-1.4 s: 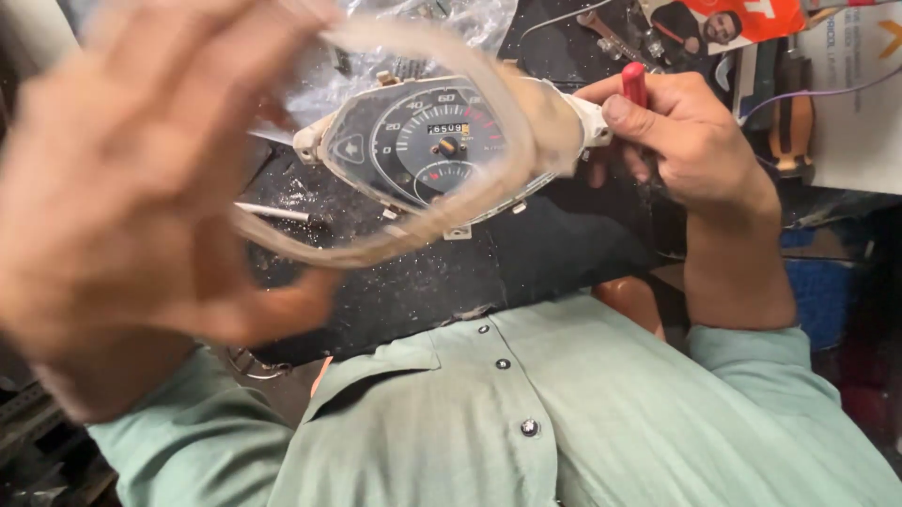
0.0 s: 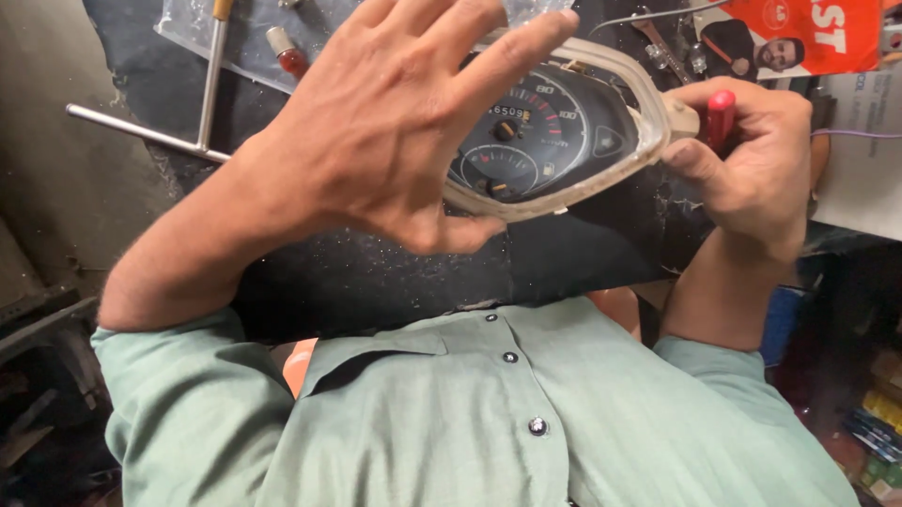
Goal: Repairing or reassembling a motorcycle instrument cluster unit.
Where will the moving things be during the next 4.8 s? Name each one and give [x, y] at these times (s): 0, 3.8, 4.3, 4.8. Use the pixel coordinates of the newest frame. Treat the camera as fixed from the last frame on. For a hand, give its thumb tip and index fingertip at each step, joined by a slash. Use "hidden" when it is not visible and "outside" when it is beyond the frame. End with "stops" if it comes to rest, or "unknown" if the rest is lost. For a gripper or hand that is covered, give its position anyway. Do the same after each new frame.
motorcycle instrument cluster: [510, 130] [527, 102] [539, 104] [529, 97]
clear plastic cluster cover: [514, 120] [542, 116] [550, 115] [535, 109]
red-handled screwdriver: [719, 120] [720, 107] [685, 111] [675, 146]
right hand: [664, 154]/[659, 109] [688, 141]/[704, 118] [650, 164]/[655, 86] [703, 115]/[654, 132]

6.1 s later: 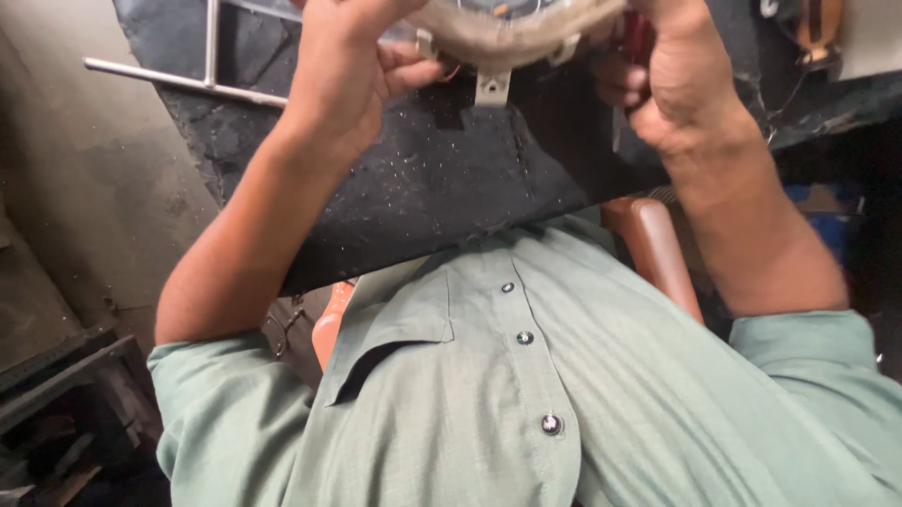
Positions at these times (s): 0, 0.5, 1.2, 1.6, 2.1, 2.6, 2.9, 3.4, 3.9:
motorcycle instrument cluster: [507, 17] [489, 34] [471, 99] [464, 88] [468, 94] [474, 77] [476, 77] [477, 59] [447, 48]
clear plastic cluster cover: [510, 25] [491, 68] [480, 154] [471, 145] [475, 144] [484, 130] [478, 121] [473, 57] [446, 45]
red-handled screwdriver: [633, 45] [669, 49] [652, 98] [650, 101] [661, 106] [656, 74] [658, 76] outside outside
left hand: outside [393, 98]/[365, 40] [422, 204]/[358, 123] [411, 190]/[348, 117] [409, 180]/[354, 125] [410, 164]/[313, 97] [390, 170]/[291, 84] [353, 50]/[322, 8] [320, 62]/outside
right hand: outside/[609, 25] [607, 106]/[621, 60] [569, 165]/[591, 69] [561, 155]/[587, 66] [566, 151]/[592, 78] [569, 143]/[600, 62] [584, 141]/[608, 65] outside/[622, 7] [596, 73]/[609, 8]

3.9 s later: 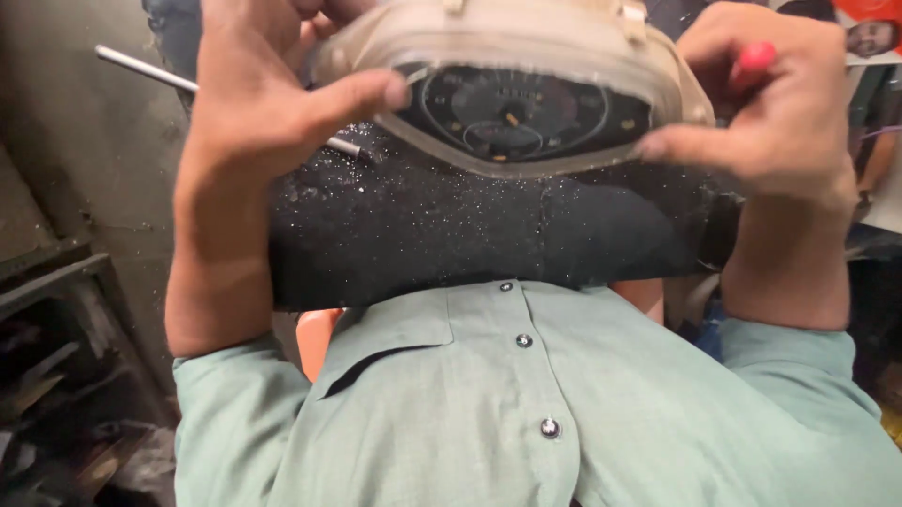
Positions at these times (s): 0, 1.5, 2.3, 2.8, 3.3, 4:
motorcycle instrument cluster: [513, 99] [513, 138] [379, 184] hidden hidden outside
clear plastic cluster cover: [513, 96] [512, 128] [365, 179] hidden hidden outside
red-handled screwdriver: [751, 65] [705, 105] [781, 147] hidden hidden [745, 44]
left hand: [390, 91]/[358, 4] [418, 136]/[387, 63] [281, 134]/[264, 120] [208, 193]/[200, 188] [206, 200]/[204, 197] [191, 129]/[194, 132]
right hand: [643, 149]/[667, 91] [647, 146]/[659, 114] [727, 168]/[702, 137] unknown

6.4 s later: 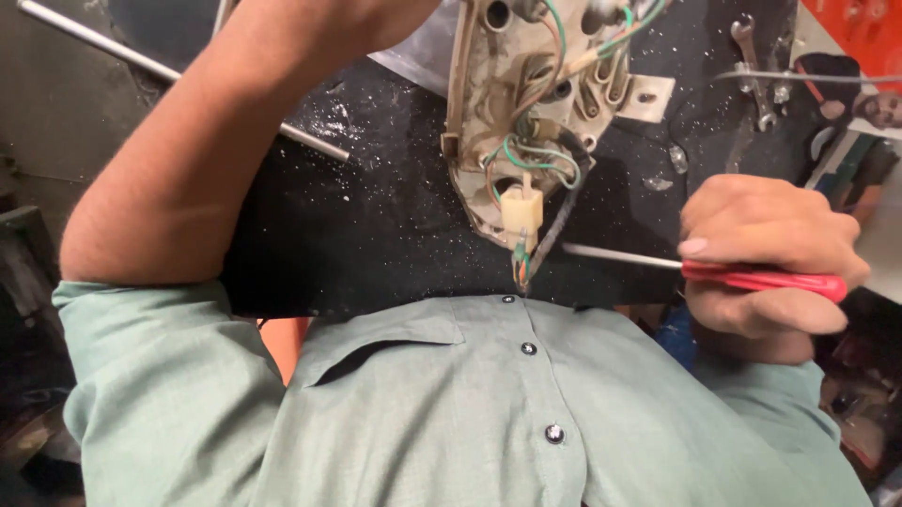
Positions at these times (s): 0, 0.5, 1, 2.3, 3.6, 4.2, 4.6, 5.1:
motorcycle instrument cluster: hidden [541, 98] [534, 71] [496, 121] [483, 123] [490, 118] [486, 116] [476, 116]
clear plastic cluster cover: hidden [458, 134] [450, 56] [427, 127] [422, 129] [423, 125] [421, 123] [415, 125]
red-handled screwdriver: [705, 269] [700, 263] [742, 241] [730, 223] [651, 179] [665, 163] [649, 163] [642, 160]
right hand: [815, 329]/[703, 241] [806, 309]/[741, 242] [766, 272]/[780, 233] [774, 254]/[745, 240] [738, 224]/[665, 192] [674, 175]/[672, 159] [745, 203]/[693, 152] [720, 180]/[674, 157]

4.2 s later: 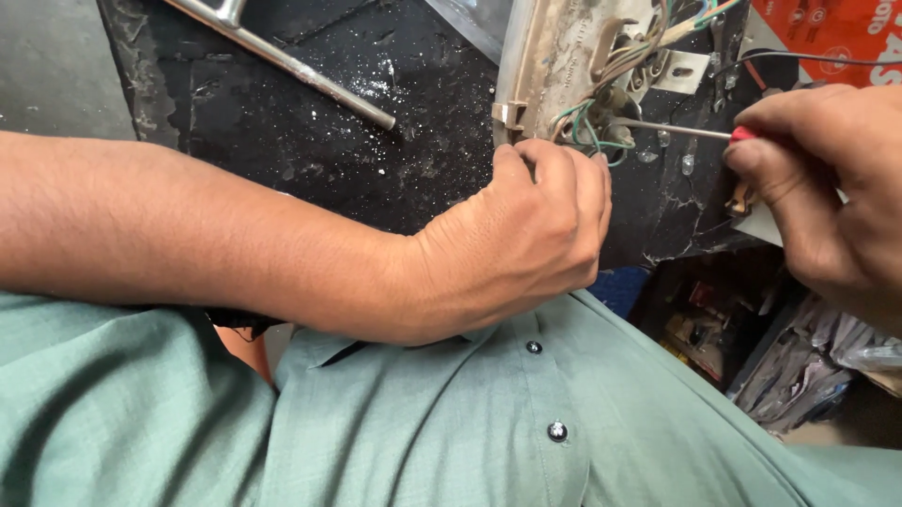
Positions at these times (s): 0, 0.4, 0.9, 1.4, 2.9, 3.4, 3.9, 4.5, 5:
motorcycle instrument cluster: [589, 56] [582, 54] [569, 52] [564, 44] [559, 34] [558, 38] [567, 33] [581, 37] [566, 42]
clear plastic cluster cover: [514, 49] [509, 47] [498, 48] [488, 44] [481, 29] [481, 36] [488, 26] [499, 29] [499, 33]
red-handled screwdriver: [733, 135] [700, 135] [699, 131] [719, 111] [701, 112] [645, 114] [719, 127] [731, 150] [705, 146]
left hand: [558, 213]/[589, 143] [555, 211]/[586, 140] [556, 200]/[582, 132] [557, 201]/[568, 134] [552, 208]/[577, 130] [553, 206]/[574, 131] [561, 207]/[590, 129] [564, 211]/[594, 137] [563, 213]/[595, 137]
right hand: [740, 147]/[741, 132] [784, 182]/[755, 128] [773, 158]/[742, 131] [731, 151]/[698, 100] [710, 125]/[697, 93] [729, 147]/[679, 103] [733, 145]/[670, 122] [753, 156]/[691, 121] [723, 183]/[687, 134]

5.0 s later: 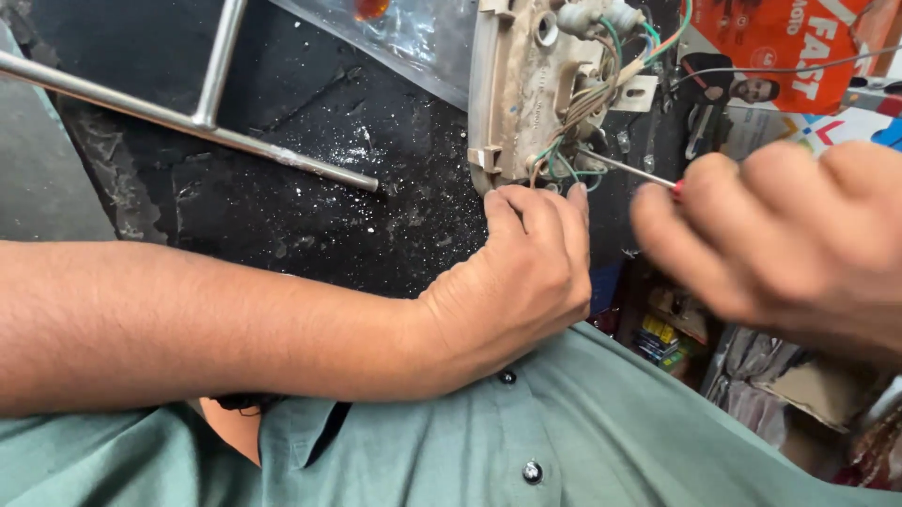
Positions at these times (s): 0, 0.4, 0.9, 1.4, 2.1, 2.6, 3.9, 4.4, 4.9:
motorcycle instrument cluster: [543, 87] [549, 85] [551, 84] [554, 83] [565, 79] [578, 81] [581, 67] stops
clear plastic cluster cover: [479, 82] [481, 78] [483, 73] [485, 73] [498, 72] [506, 73] [506, 54] [509, 58] [511, 59]
red-handled screwdriver: [674, 186] [672, 151] [625, 146] [670, 170] [695, 147] [712, 156] [665, 134] [709, 141] [741, 147]
left hand: [546, 248]/[573, 176] [548, 247]/[573, 175] [550, 238]/[574, 165] [554, 240]/[577, 169] [558, 228]/[596, 158] [562, 234]/[599, 164] [565, 228]/[608, 156] stops
right hand: [691, 220]/[657, 174] [686, 152]/[655, 136] [712, 193]/[656, 146] [693, 193]/[629, 155] [709, 169]/[660, 145] [691, 177]/[667, 136] [687, 145]/[664, 123] [704, 131]/[654, 123] [702, 152]/[683, 107]

